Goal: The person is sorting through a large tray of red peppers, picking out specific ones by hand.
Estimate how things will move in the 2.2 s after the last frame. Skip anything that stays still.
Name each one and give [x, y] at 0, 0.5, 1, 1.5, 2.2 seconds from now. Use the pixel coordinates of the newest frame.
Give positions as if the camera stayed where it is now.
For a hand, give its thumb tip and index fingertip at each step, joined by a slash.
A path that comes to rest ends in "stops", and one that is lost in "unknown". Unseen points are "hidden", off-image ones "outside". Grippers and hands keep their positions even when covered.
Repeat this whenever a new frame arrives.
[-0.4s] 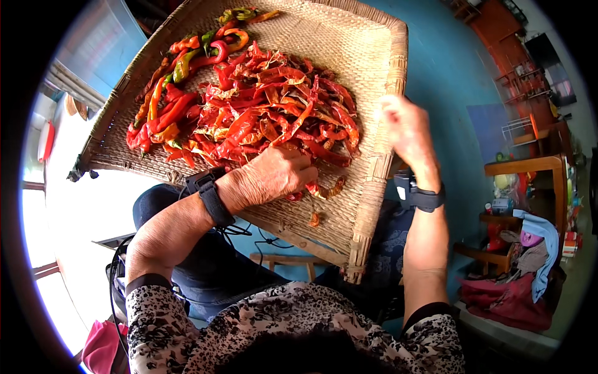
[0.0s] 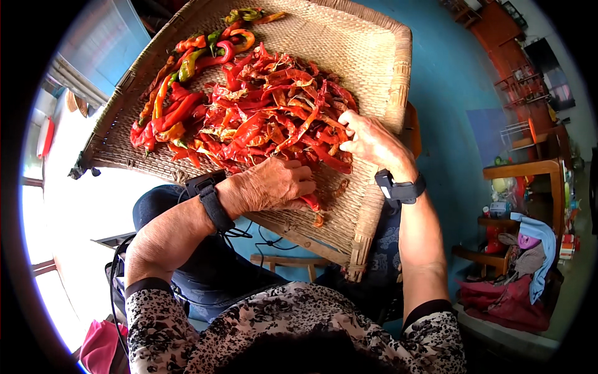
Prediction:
slender orange dried pepper: [329, 121] [319, 132] [333, 123] [403, 87] hidden
orange-red dried pepper: [301, 129] [301, 129] [301, 129] [301, 129] [320, 140]
left hand: [299, 205]/[305, 188] [304, 182]/[309, 174] [304, 176]/[312, 168] [302, 177]/[312, 169] [295, 184]/[307, 172]
right hand: [343, 142]/[343, 125] [339, 143]/[334, 130] [363, 127]/[358, 120] [409, 97]/[408, 91] [338, 146]/[335, 137]

